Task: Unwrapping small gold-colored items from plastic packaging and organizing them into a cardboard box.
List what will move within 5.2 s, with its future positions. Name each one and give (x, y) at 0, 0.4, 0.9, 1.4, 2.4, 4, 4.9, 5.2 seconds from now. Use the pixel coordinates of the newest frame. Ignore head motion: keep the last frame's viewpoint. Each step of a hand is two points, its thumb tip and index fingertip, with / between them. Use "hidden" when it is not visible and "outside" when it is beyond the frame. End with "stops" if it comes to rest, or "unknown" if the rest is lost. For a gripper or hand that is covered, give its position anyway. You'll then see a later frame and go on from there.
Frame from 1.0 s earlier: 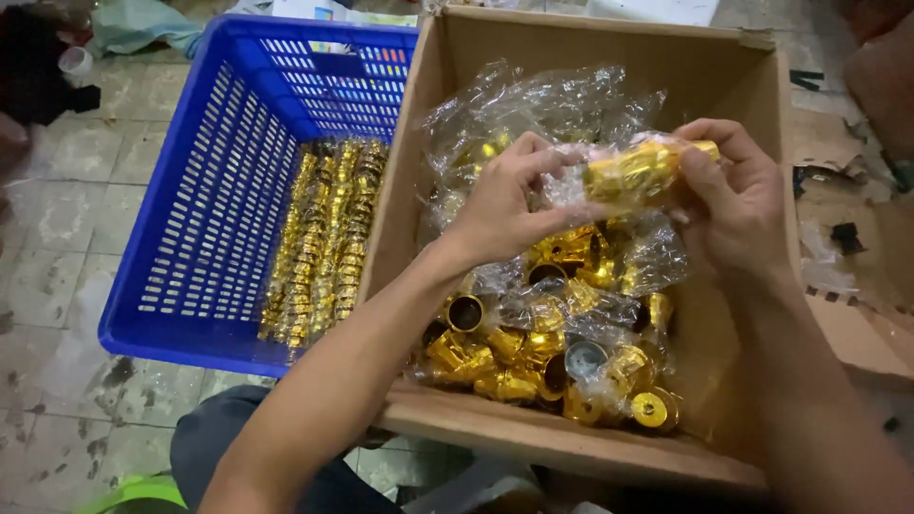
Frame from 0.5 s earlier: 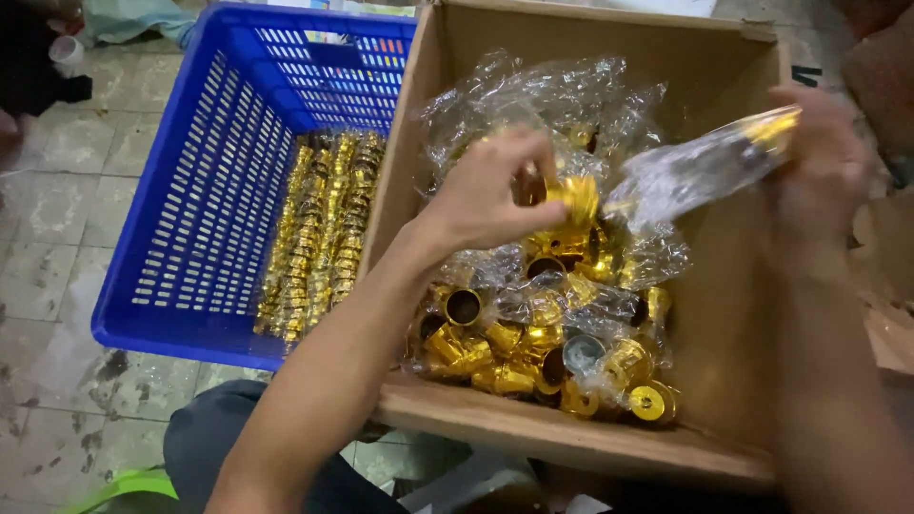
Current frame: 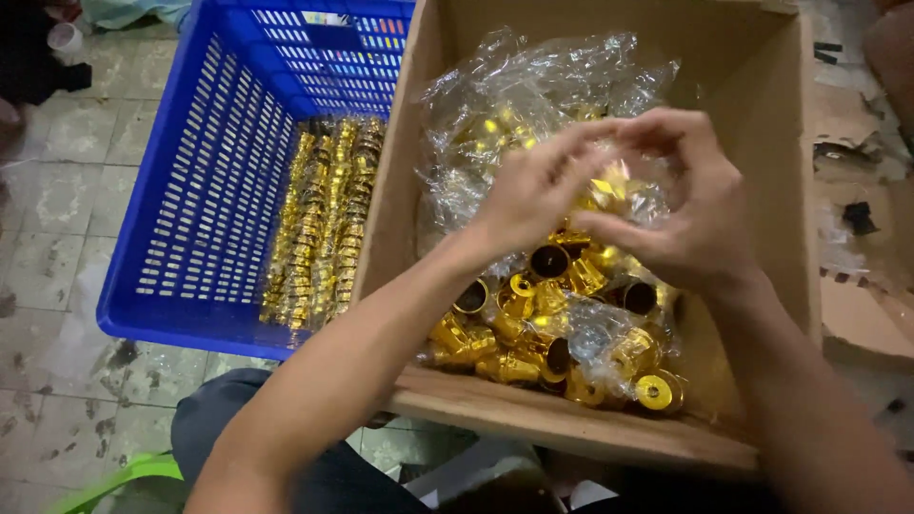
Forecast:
clear plastic sleeve: (621, 183) (601, 146) (601, 186) (589, 185) (488, 206) hidden hidden hidden
gold cup-shaped cap: (610, 186) (517, 113) (541, 145) (537, 177) (633, 220) hidden hidden hidden
clear plastic sleeve: hidden hidden hidden hidden hidden hidden (603, 164) (575, 131)
gold cup-shaped cap: hidden hidden hidden hidden hidden hidden (542, 110) (503, 93)
gold cup-shaped cap: hidden hidden hidden hidden hidden hidden (592, 146) (546, 118)
left hand: (605, 156)/(621, 124) (498, 60)/(537, 77) (544, 98)/(546, 117) (501, 84)/(511, 121) (473, 103)/(467, 96) (560, 129)/(549, 141) (558, 105)/(558, 92) (490, 59)/(493, 95)
right hand: (586, 205)/(632, 131) (673, 176)/(663, 179) (595, 210)/(560, 192) (570, 205)/(563, 197) (645, 213)/(650, 218) (603, 306)/(604, 292) (584, 222)/(626, 122) (632, 163)/(647, 166)

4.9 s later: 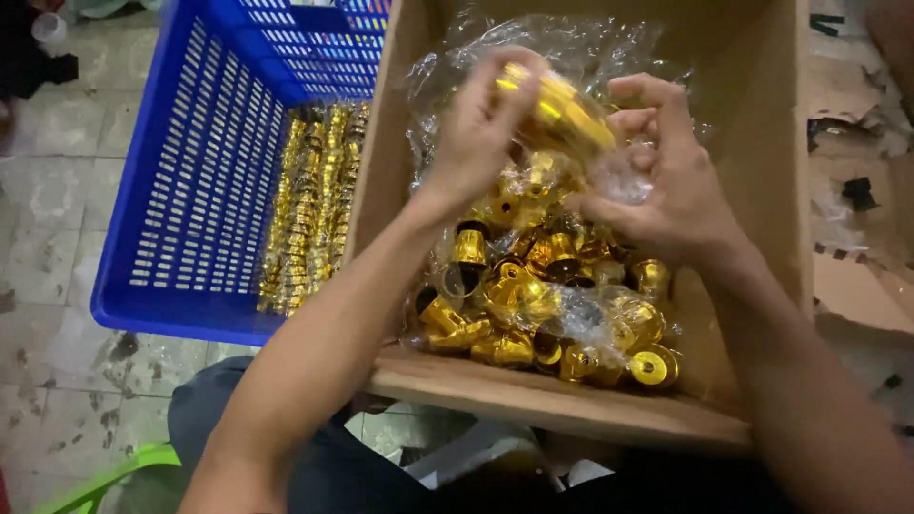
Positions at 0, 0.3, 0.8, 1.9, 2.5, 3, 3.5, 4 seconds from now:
clear plastic sleeve: (586, 140) (556, 107) (565, 103) (502, 60) (599, 127) (596, 142) (618, 135) (634, 150)
gold cup-shaped cap: (523, 86) (483, 69) (481, 79) (420, 42) (521, 102) (525, 130) (549, 104) (551, 148)
gold cup-shaped cap: (574, 121) (527, 94) (538, 106) (615, 146) hidden hidden hidden hidden
left hand: (537, 79)/(540, 68) (466, 34)/(473, 73) (460, 29)/(469, 81) (387, 11)/(419, 22) (494, 59)/(513, 77) (530, 88)/(533, 104) (537, 78)/(542, 88) (548, 100)/(555, 100)
right hand: (568, 200)/(608, 96) (615, 138)/(630, 141) (646, 106)/(678, 108) (622, 183)/(628, 144) (601, 157)/(581, 129) (590, 175)/(566, 112) (598, 163)/(577, 172) (597, 151)/(598, 139)

